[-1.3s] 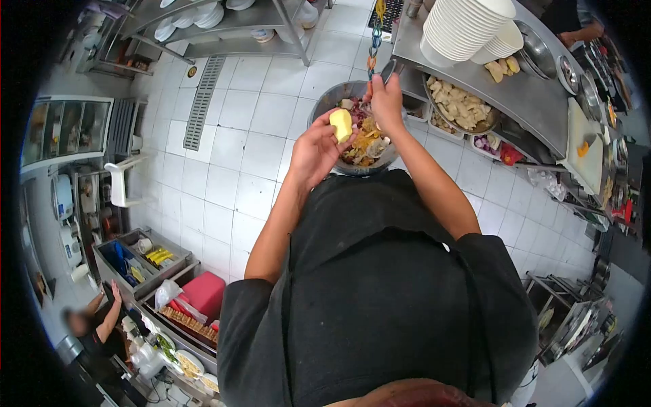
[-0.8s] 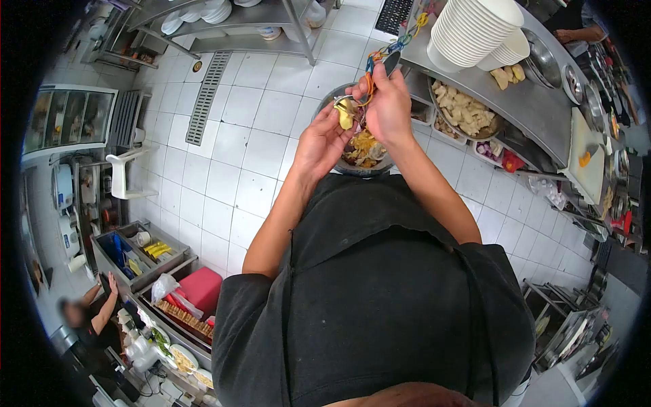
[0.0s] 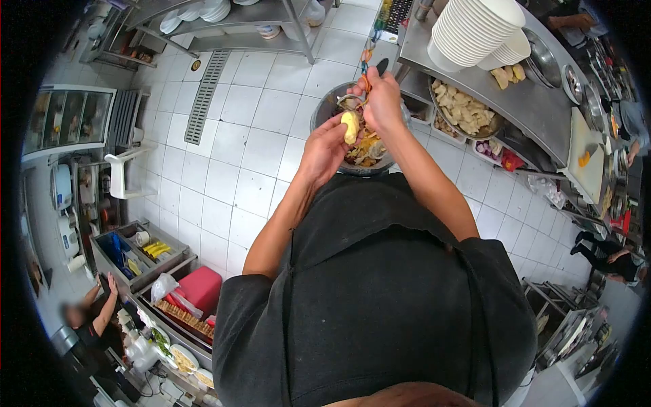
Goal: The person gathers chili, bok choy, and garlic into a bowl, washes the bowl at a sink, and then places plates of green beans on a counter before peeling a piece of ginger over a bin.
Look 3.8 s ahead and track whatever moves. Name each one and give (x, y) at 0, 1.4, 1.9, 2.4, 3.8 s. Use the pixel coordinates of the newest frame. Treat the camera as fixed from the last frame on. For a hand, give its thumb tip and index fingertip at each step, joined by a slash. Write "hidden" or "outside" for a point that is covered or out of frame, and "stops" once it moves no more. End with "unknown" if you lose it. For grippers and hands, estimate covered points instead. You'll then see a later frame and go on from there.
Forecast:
yellow piece of ginger: (350, 126) (338, 106) (343, 107) (356, 131) (348, 123)
dark-handled peeler with colorful chain: (365, 84) (367, 80) (364, 81) (372, 82) (383, 80)
left hand: (345, 124)/(354, 114) (330, 103)/(337, 95) (334, 104)/(342, 94) (347, 127)/(357, 115) (351, 129)/(351, 112)
right hand: (370, 67)/(366, 74) (377, 60)/(373, 68) (372, 61)/(367, 70) (374, 66)/(372, 73) (384, 67)/(380, 71)

